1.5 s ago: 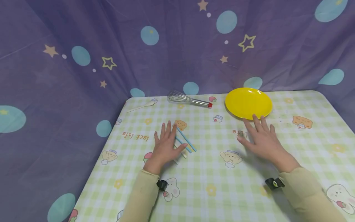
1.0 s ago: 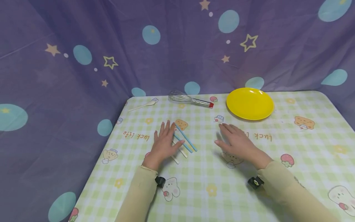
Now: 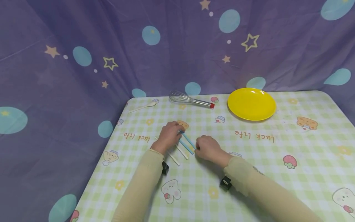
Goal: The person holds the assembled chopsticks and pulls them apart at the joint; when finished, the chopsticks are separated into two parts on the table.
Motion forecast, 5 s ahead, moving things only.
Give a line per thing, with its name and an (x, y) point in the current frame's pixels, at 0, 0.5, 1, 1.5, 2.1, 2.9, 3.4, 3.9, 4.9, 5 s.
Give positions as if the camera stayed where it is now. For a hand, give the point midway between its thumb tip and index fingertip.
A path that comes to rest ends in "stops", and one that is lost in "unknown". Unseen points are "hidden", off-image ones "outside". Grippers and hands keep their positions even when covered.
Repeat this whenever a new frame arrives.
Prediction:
blue chopstick half: (184, 134) (186, 133) (196, 136) (207, 140) (214, 143) (210, 134) (214, 130) (220, 130) stops
blue chopstick half: (192, 145) (199, 142) (215, 138) (225, 139) (230, 143) (233, 142) (232, 150) (231, 152) (240, 155) (240, 155)
left hand: (179, 133) (182, 133) (191, 136) (205, 140) (217, 144) (209, 134) (210, 130) (214, 130) (207, 129) (203, 129)
right hand: (193, 150) (201, 144) (214, 139) (221, 140) (220, 144) (225, 143) (227, 151) (227, 153) (222, 147) (219, 146)

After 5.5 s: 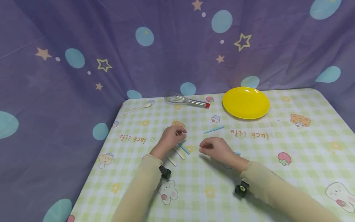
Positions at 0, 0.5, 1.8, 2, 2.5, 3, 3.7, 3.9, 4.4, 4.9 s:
blue chopstick half: (170, 135) (171, 135) (178, 136) (182, 137) (193, 138) (203, 142) (211, 144) stops
blue chopstick half: (185, 149) (184, 151) (193, 145) (199, 144) (216, 140) (225, 143) (229, 145) stops
left hand: (182, 134) (170, 135) (174, 137) (178, 137) (190, 139) (201, 142) (213, 145) stops
right hand: (196, 149) (185, 151) (193, 147) (198, 145) (214, 141) (224, 143) (218, 145) stops

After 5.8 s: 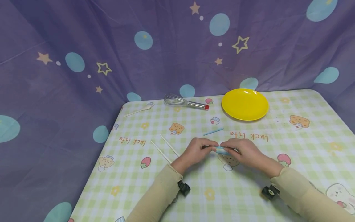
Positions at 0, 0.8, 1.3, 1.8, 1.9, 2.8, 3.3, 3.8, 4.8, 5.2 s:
blue chopstick half: (211, 147) (212, 139) (208, 134) (208, 132) (208, 133) (214, 132) stops
blue chopstick half: (226, 147) (229, 144) (232, 141) (231, 143) (231, 144) (227, 151) (228, 151) (227, 152) (232, 155) (232, 155)
left hand: (214, 147) (211, 139) (205, 134) (202, 132) (202, 133) (205, 133) (205, 134) (205, 134) (185, 132) (172, 139)
right hand: (219, 148) (223, 146) (229, 140) (230, 145) (228, 145) (224, 150) (224, 152) (224, 152) (214, 146) (199, 150)

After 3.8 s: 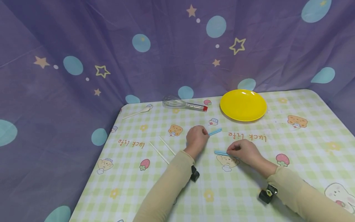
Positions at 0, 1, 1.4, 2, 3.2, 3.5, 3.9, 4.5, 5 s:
white chopstick half: (165, 143) (165, 143) (165, 144) (165, 145) (171, 148) (179, 148) (186, 147) (197, 148) (204, 148)
white chopstick half: (174, 154) (174, 154) (174, 154) (174, 154) (186, 155) (194, 150) (204, 146) (211, 148) (218, 149)
left hand: (203, 135) (183, 133) (171, 141) (164, 147) (170, 148) (174, 147) (182, 147) (200, 148) (207, 148)
right hand: (223, 153) (212, 147) (198, 151) (181, 159) (188, 155) (194, 149) (205, 145) (209, 147) (210, 148)

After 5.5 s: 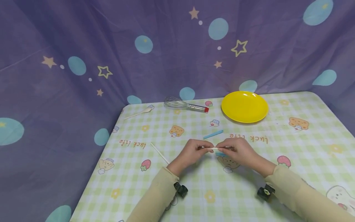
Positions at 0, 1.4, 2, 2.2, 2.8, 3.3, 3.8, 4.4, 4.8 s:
white chopstick half: (208, 149) (209, 150) (205, 144) (205, 142) (208, 134) (215, 135) stops
white chopstick half: (222, 149) (223, 150) (229, 147) (230, 146) (227, 144) (224, 148) (224, 150) stops
left hand: (210, 149) (211, 150) (205, 144) (203, 141) (202, 135) (208, 136) stops
right hand: (214, 149) (215, 150) (221, 149) (223, 147) (226, 145) (222, 149) (221, 151) stops

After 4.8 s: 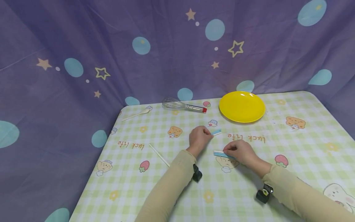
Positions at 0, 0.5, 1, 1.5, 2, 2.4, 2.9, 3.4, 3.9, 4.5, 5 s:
white chopstick half: (155, 151) (155, 151) (155, 151) (155, 151) (155, 151) (156, 152) (157, 153) (158, 153) (170, 151) (185, 148) (196, 149)
white chopstick half: (166, 163) (166, 163) (166, 163) (166, 163) (166, 163) (166, 163) (172, 164) (175, 161) (189, 150) (201, 147) (209, 148)
left hand: (207, 135) (206, 134) (190, 132) (173, 140) (155, 148) (152, 153) (153, 154) (155, 154) (163, 151) (183, 149) (197, 149)
right hand: (220, 152) (220, 152) (216, 146) (199, 150) (180, 162) (172, 167) (172, 170) (176, 163) (188, 150) (198, 148) (201, 149)

